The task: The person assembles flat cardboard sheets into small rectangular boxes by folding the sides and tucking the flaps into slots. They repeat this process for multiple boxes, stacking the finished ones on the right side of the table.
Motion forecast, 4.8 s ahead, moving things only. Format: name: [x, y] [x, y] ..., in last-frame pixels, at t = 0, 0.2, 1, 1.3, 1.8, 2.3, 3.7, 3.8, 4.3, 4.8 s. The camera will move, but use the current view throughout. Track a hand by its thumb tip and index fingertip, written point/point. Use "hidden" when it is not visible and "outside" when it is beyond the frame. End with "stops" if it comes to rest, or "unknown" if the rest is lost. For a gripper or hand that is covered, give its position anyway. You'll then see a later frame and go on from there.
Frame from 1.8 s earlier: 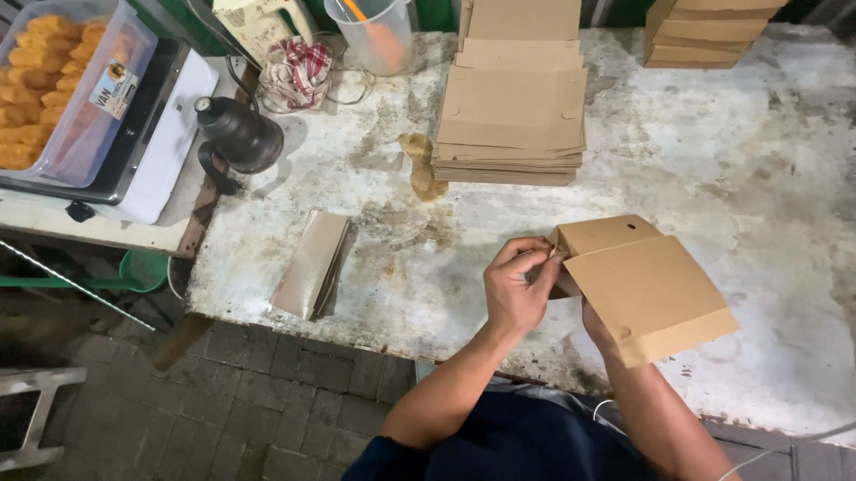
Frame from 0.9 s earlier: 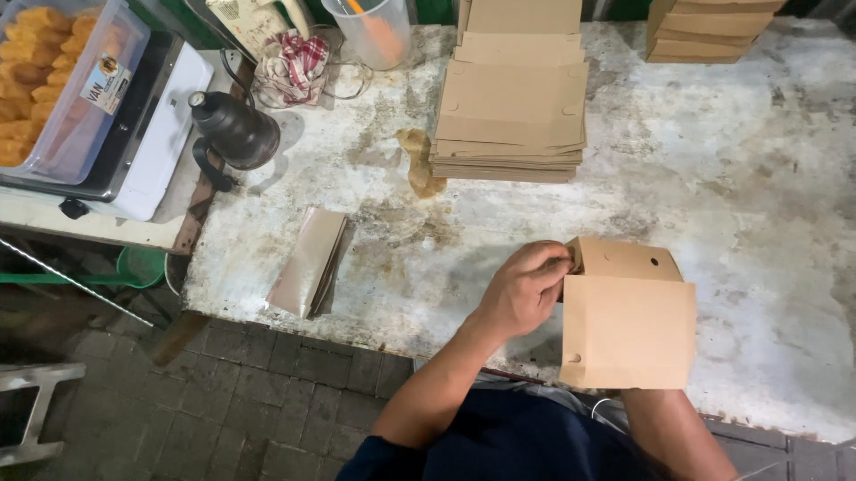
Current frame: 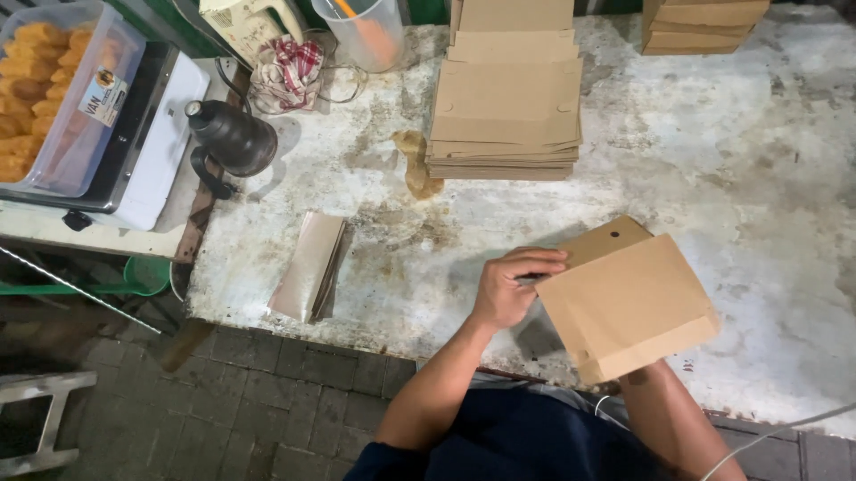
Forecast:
brown cardboard box: [623, 294] [564, 262] [550, 277] [551, 260] [498, 247] [508, 251] [532, 279] [534, 279] [524, 285] [525, 327]
left hand: [565, 279]/[564, 267] [521, 259]/[517, 252] [523, 253]/[507, 244] [521, 238]/[501, 210] [569, 267]/[563, 267] [561, 284]/[558, 276] [554, 293]/[541, 284] [555, 288]/[536, 284] [553, 289]/[527, 291] [552, 284]/[517, 277]
right hand: [584, 282]/[586, 271] [592, 287]/[593, 276] [580, 252]/[601, 250] [579, 256]/[615, 247] [569, 272]/[568, 270] [572, 280]/[572, 279] [561, 296]/[569, 289] [562, 292]/[574, 288] [551, 299]/[561, 277] [546, 297]/[558, 264]

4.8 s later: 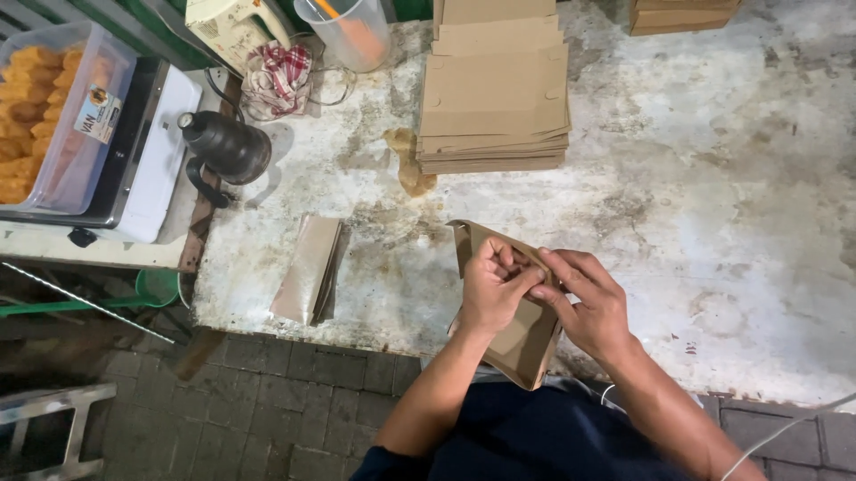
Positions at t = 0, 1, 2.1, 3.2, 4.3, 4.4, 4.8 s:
brown cardboard box: [515, 314] [564, 278] [575, 208] [594, 231] [546, 244] [543, 242] [545, 250]
left hand: [541, 269]/[507, 265] [501, 241]/[502, 226] [564, 267]/[561, 266] [564, 288]/[554, 265] [474, 240]/[468, 227] [471, 245]/[467, 229] [510, 278]/[509, 262]
right hand: [534, 283]/[543, 249] [626, 229]/[638, 203] [585, 260]/[597, 256] [577, 283]/[576, 277] [584, 323]/[622, 234] [575, 313]/[621, 233] [563, 281]/[588, 245]

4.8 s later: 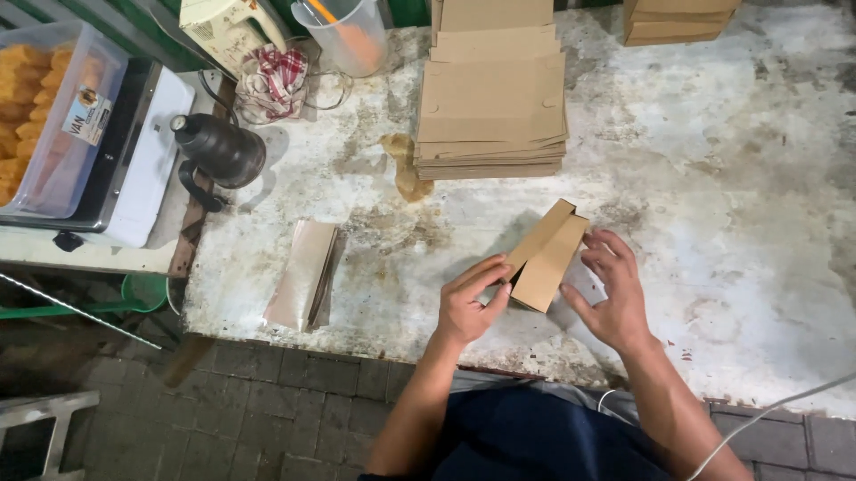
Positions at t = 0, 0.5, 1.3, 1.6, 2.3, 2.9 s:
brown cardboard box: [546, 255] [548, 252] [550, 251] [557, 249] [683, 192] outside
left hand: [510, 283]/[509, 268] [506, 281]/[502, 267] [512, 288]/[514, 274] [543, 296]/[537, 286] [551, 360]/[556, 337] [506, 311]/[501, 315]
right hand: [563, 286]/[588, 251] [537, 306]/[548, 270] [537, 300]/[543, 272] [563, 307]/[557, 277] [734, 168]/[727, 178] outside

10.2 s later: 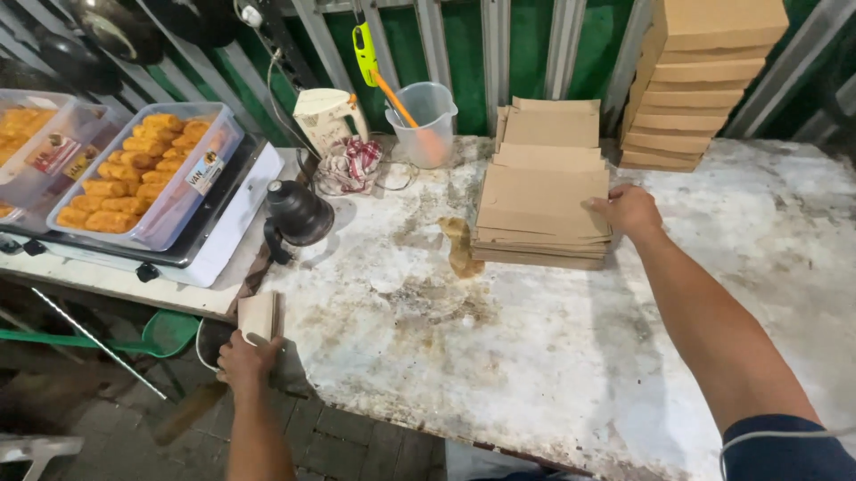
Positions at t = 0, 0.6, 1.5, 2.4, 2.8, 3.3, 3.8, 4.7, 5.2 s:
flat cardboard box blank: [547, 171] [546, 167] [549, 262] [571, 232] [575, 232] [570, 227] [565, 232] [613, 224] [599, 241]
left hand: [283, 337]/[238, 333] [472, 333]/[461, 307] [589, 352]/[580, 344] [593, 315]/[594, 304] [595, 314]/[596, 302] [586, 306]/[592, 298] [579, 307]/[585, 301] [552, 279]/[526, 265] [552, 280]/[539, 272]
right hand: [591, 203]/[611, 199] [603, 176]/[607, 175] [598, 319]/[609, 312] [602, 309]/[616, 299] [599, 314]/[611, 303] [593, 314]/[597, 308] [587, 317]/[593, 312] [657, 297]/[667, 298] [563, 346]/[577, 317]

